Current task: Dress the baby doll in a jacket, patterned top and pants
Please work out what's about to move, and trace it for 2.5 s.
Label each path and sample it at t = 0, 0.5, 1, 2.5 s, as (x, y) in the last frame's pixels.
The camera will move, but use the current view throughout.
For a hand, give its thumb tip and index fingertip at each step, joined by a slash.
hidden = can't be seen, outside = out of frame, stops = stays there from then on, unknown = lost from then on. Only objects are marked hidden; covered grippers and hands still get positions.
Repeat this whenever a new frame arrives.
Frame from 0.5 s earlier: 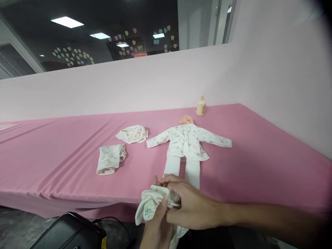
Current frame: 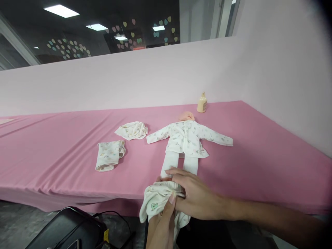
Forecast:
white patterned baby pants: (162, 201) (165, 198) (170, 175) (155, 184)
left hand: (169, 192)/(161, 178) (171, 187)/(177, 185) unknown
right hand: (172, 202)/(164, 190) (179, 187)/(173, 187) (181, 162)/(179, 160) (156, 185)/(152, 167)

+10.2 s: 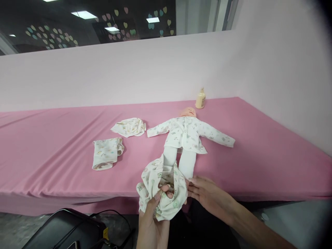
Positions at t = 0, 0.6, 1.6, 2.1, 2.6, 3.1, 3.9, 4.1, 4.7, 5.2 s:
white patterned baby pants: (162, 187) (173, 196) (172, 180) (172, 178) (176, 179) (175, 178) (179, 165) (179, 166) (180, 165) (182, 167)
left hand: (161, 189)/(160, 185) (170, 193)/(176, 185) (186, 182)/(182, 169) (188, 184)/(184, 174) unknown
right hand: (192, 178)/(185, 181) (188, 176)/(187, 184) (192, 187)/(192, 192) (188, 202)/(179, 190) (193, 185)/(193, 185) (195, 183)/(197, 183) (198, 154)/(197, 152) (201, 163)/(197, 157) (204, 141)/(201, 142) (188, 141)/(196, 139)

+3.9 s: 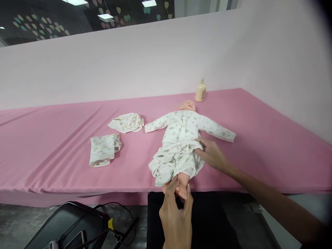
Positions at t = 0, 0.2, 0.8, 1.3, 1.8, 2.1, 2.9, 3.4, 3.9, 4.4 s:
white patterned baby jacket: (183, 127) (183, 127) (183, 127) (182, 126) (180, 119) (184, 117) stops
left hand: (185, 190)/(178, 180) (185, 190)/(176, 180) (187, 191)/(183, 184) (162, 164)/(162, 159) (166, 127)/(164, 131) (167, 118)/(167, 118) (167, 122)/(169, 118) (163, 120)/(159, 121) unknown
right hand: (197, 150)/(195, 148) (200, 159)/(195, 153) (204, 136)/(200, 136) (187, 136)/(194, 134) (192, 120)/(200, 124) (200, 114)/(203, 115) (201, 127)/(202, 127) (199, 126)/(199, 116) (194, 123)/(198, 115) (195, 123)/(199, 115)

